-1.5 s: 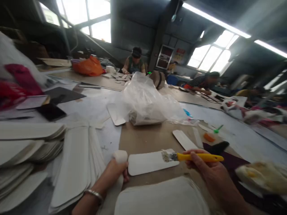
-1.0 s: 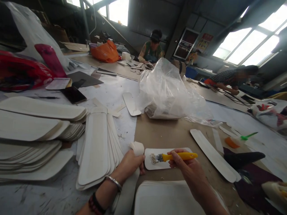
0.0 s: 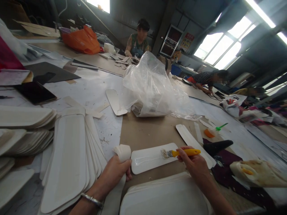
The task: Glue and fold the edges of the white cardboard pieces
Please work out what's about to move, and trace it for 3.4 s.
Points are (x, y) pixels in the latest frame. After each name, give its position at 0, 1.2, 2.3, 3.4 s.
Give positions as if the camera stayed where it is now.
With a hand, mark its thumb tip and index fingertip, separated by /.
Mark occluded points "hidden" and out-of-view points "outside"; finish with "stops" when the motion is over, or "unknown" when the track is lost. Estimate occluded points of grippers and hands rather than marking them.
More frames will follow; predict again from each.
yellow-handled glue brush: (181, 153) (186, 150) (175, 154) (189, 150)
right hand: (179, 148)/(179, 150) (184, 146)/(184, 148) (173, 149)/(173, 152) (188, 145)/(186, 146)

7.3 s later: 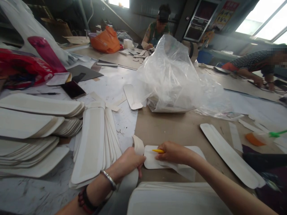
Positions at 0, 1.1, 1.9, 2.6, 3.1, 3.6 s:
yellow-handled glue brush: (159, 151) (203, 156) (201, 155) (226, 154) (266, 168) outside
white rounded cardboard piece: (174, 157) (172, 160) (170, 159) (178, 156) (191, 161) (201, 203)
roll of white fabric tape: (138, 145) (141, 146) (141, 145) (137, 145) (126, 151) (112, 169)
cut strip of white fabric tape: (178, 168) (172, 160) (171, 159) (178, 156) (191, 162) (202, 205)
left hand: (145, 160)/(141, 168) (150, 158)/(145, 176) (151, 157)/(144, 176) (150, 157)/(140, 169) (145, 157)/(129, 174) (131, 205)/(119, 209)
right hand: (159, 158)/(162, 161) (200, 157)/(203, 159) (198, 156)/(202, 159) (210, 151)/(215, 161) (234, 160)/(239, 169) outside

